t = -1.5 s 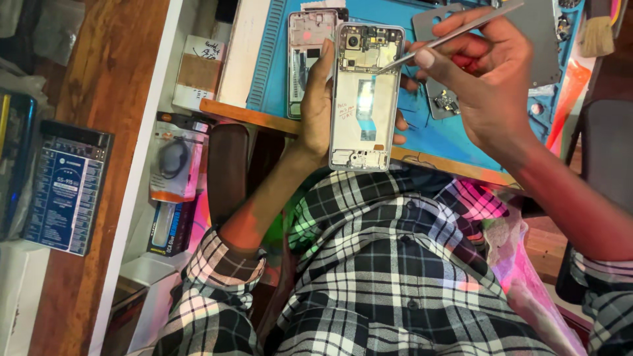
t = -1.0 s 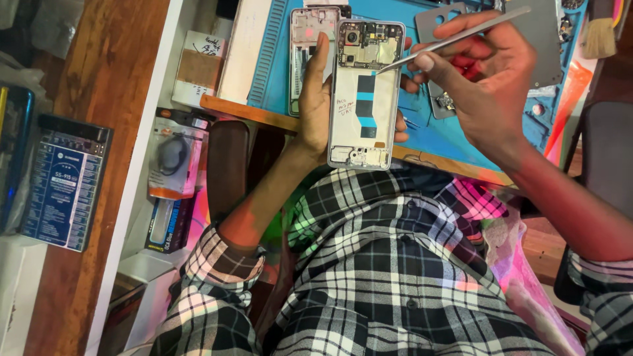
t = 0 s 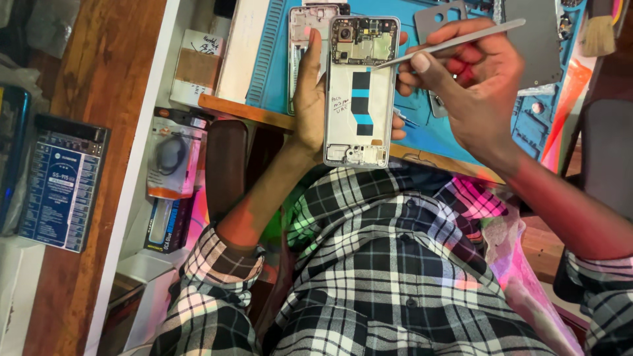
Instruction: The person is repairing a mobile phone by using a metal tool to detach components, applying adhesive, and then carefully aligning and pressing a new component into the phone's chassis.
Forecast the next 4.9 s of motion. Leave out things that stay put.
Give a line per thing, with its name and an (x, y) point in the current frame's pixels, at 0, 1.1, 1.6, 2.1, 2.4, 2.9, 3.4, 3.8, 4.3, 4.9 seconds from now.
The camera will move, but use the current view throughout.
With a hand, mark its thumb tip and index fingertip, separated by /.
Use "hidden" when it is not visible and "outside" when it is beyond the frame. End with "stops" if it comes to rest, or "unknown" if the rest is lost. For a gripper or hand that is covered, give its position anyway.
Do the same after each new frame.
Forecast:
metal tweezers: (449, 44) (446, 51) (448, 52) (445, 58) (446, 60) (452, 59) (453, 67) (449, 64) (443, 59) (438, 58)
left hand: (303, 38)/(396, 45) (305, 42)/(395, 44) (318, 52)/(394, 63) (335, 63)/(396, 73) (346, 65)/(394, 69) (328, 59)/(398, 66) (316, 46)/(401, 51) (316, 51)/(400, 54) (321, 52)/(401, 55) (316, 49)/(395, 53)
right hand: (423, 59)/(438, 45) (420, 62)/(432, 45) (429, 63)/(442, 46) (430, 67)/(439, 46) (430, 69)/(437, 48) (423, 74)/(445, 46) (420, 76)/(438, 68) (419, 74)/(430, 66) (418, 72)/(423, 63) (420, 75)/(425, 61)

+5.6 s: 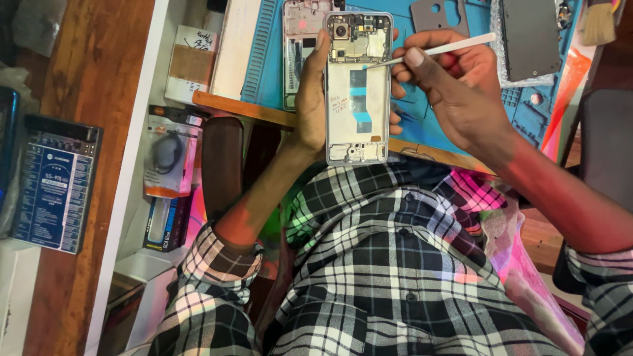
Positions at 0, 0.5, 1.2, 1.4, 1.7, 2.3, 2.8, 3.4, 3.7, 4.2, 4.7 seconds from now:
open silver phone chassis: (358, 88) (359, 86) (358, 87) (359, 88) (361, 88) (360, 83) (361, 86) (361, 87) (370, 94) (359, 85) (357, 83)
metal tweezers: (431, 52) (435, 49) (432, 54) (434, 57) (440, 58) (439, 52) (434, 56) (423, 60) (427, 61) (444, 45) (438, 53)
blue adhesive backing film: (359, 100) (360, 99) (359, 99) (360, 99) (360, 102) (360, 95) (361, 99) (361, 99) (370, 107) (361, 97) (360, 96)
left hand: (311, 40)/(391, 43) (310, 41)/(391, 45) (313, 47)/(392, 43) (314, 48)/(393, 43) (312, 47)/(395, 41) (318, 46)/(391, 41) (328, 51)/(396, 62) (320, 51)/(396, 61) (338, 58)/(403, 80) (331, 51)/(394, 57) (329, 56)/(388, 34)
right hand: (418, 57)/(412, 47) (421, 54)/(418, 40) (414, 61)/(414, 47) (416, 63)/(417, 50) (420, 62)/(420, 56) (423, 60)/(428, 40) (415, 65)/(422, 47) (413, 67)/(410, 56) (414, 74)/(415, 63) (431, 56)/(430, 52) (422, 63)/(422, 56)

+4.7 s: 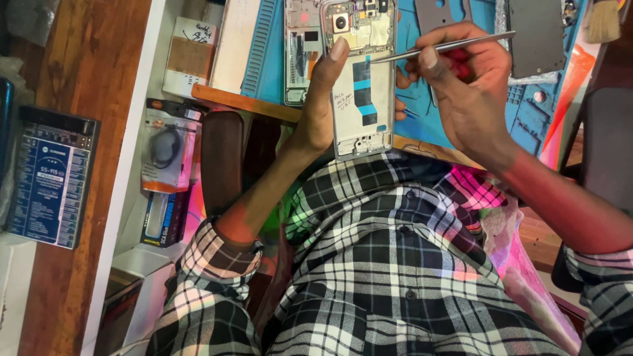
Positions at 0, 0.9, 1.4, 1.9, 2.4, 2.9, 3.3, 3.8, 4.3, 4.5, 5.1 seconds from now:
metal tweezers: (443, 47) (438, 50) (434, 53) (438, 53) (438, 54) (439, 56) (439, 59) (434, 68) (429, 67) (428, 68) (424, 60)
blue adhesive backing film: (363, 92) (354, 84) (353, 85) (353, 85) (353, 85) (353, 86) (352, 85) (352, 86) (354, 87) (354, 88) (359, 92)
left hand: (332, 50)/(392, 28) (302, 41)/(385, 46) (301, 44)/(383, 46) (301, 46)/(382, 43) (297, 44)/(384, 45) (297, 42)/(382, 44) (298, 43)/(380, 49) (301, 42)/(382, 52) (304, 43)/(385, 53) (303, 43)/(386, 57) (341, 63)/(383, 53)
right hand: (427, 58)/(426, 51) (416, 59)/(419, 56) (413, 62)/(414, 60) (412, 64)/(416, 59) (411, 63)/(417, 58) (410, 63)/(416, 56) (409, 67)/(418, 62) (406, 72)/(407, 72) (408, 73)/(405, 69) (408, 75)/(402, 70) (417, 60)/(401, 70)

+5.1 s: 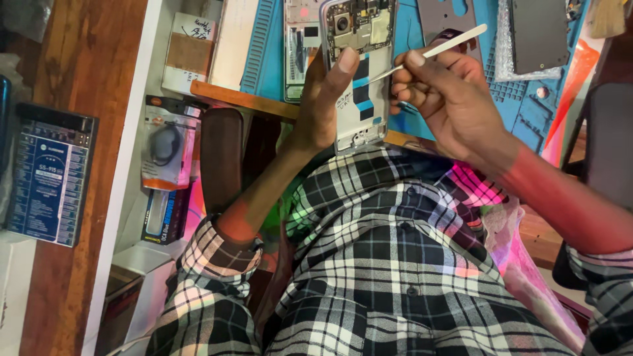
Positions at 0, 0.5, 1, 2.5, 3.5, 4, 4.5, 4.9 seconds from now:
open silver phone chassis: (360, 77) (360, 76) (361, 73) (351, 68) (352, 71) (355, 70) stops
metal tweezers: (428, 55) (428, 57) (425, 58) (421, 64) (421, 74) (425, 80) (412, 84) (409, 84)
blue adhesive backing film: (362, 87) (361, 89) (362, 87) (353, 78) (354, 81) stops
left hand: (344, 57)/(386, 47) (329, 40)/(397, 60) (341, 81)/(338, 32) (296, 29)/(380, 42) (303, 42)/(369, 31) (304, 41)/(378, 35) (310, 40)/(375, 35) (334, 71)/(330, 23)
right hand: (421, 55)/(404, 65) (418, 60)/(407, 67) (418, 56)/(407, 72) (414, 69)/(421, 49) (406, 72)/(417, 69) (409, 80)/(421, 72) (390, 84)/(402, 72) (394, 82)/(406, 73)

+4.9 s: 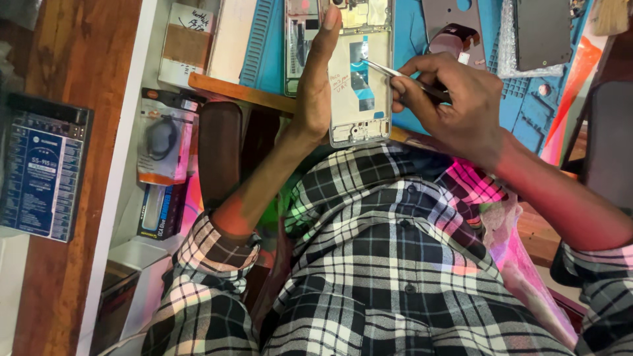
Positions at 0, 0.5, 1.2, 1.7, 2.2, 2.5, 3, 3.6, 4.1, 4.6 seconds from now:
open silver phone chassis: (360, 65) (362, 65) (367, 70) (363, 70) (367, 73) (368, 72) (375, 77) (366, 76) (361, 71) (348, 61)
metal tweezers: (411, 81) (412, 79) (416, 81) (416, 79) (417, 79) (418, 76) (422, 87) (422, 99) (422, 103) (420, 118)
blue adhesive backing film: (361, 76) (363, 76) (366, 82) (363, 82) (367, 86) (367, 85) (371, 101) (364, 103) (360, 104) (356, 117)
left hand: (336, 67)/(332, 18) (337, 64)/(329, 22) (322, 30)/(394, 42) (324, 43)/(377, 28) (328, 45)/(385, 32) (335, 52)/(378, 28) (346, 56)/(387, 33) (320, 29)/(393, 45) (317, 32)/(363, 10) (301, 17)/(378, 46)
right hand: (397, 79)/(408, 69) (399, 78)/(411, 67) (403, 80)/(416, 72) (398, 87)/(408, 70) (406, 79)/(411, 77) (405, 74)/(408, 73) (409, 87)/(411, 80) (406, 98)/(405, 88) (404, 106)/(404, 94) (403, 122)/(400, 111)

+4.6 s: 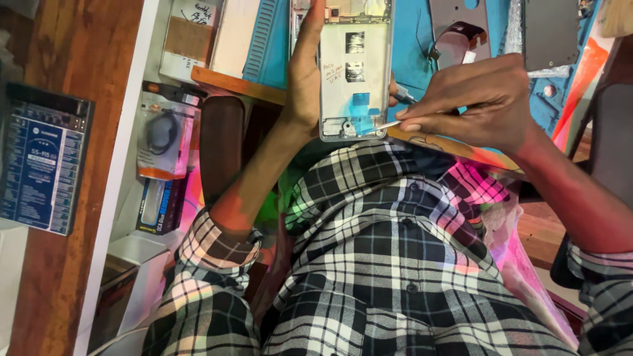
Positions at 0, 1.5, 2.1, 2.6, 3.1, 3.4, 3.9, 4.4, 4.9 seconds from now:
metal tweezers: (427, 116) (424, 73) (425, 76) (421, 80) (424, 79) (427, 88) (409, 88) (399, 98) (460, 97)
blue adhesive backing film: (362, 114) (358, 64) (357, 61) (361, 66) (360, 63) (370, 95) (362, 96) (361, 104) (363, 71)
left hand: (308, 11)/(386, 43) (297, 23)/(370, 21) (302, 29)/(368, 23) (307, 26)/(374, 18) (306, 27)/(376, 20) (321, 30)/(377, 12) (311, 19)/(381, 34) (302, 15)/(378, 28) (302, 19)/(382, 27)
right hand: (409, 120)/(407, 109) (408, 75)/(416, 61) (405, 82)/(411, 64) (408, 87)/(412, 69) (409, 80)/(413, 66) (397, 100)/(406, 78) (400, 86)/(403, 89) (417, 91)/(408, 95) (402, 119)/(423, 52)

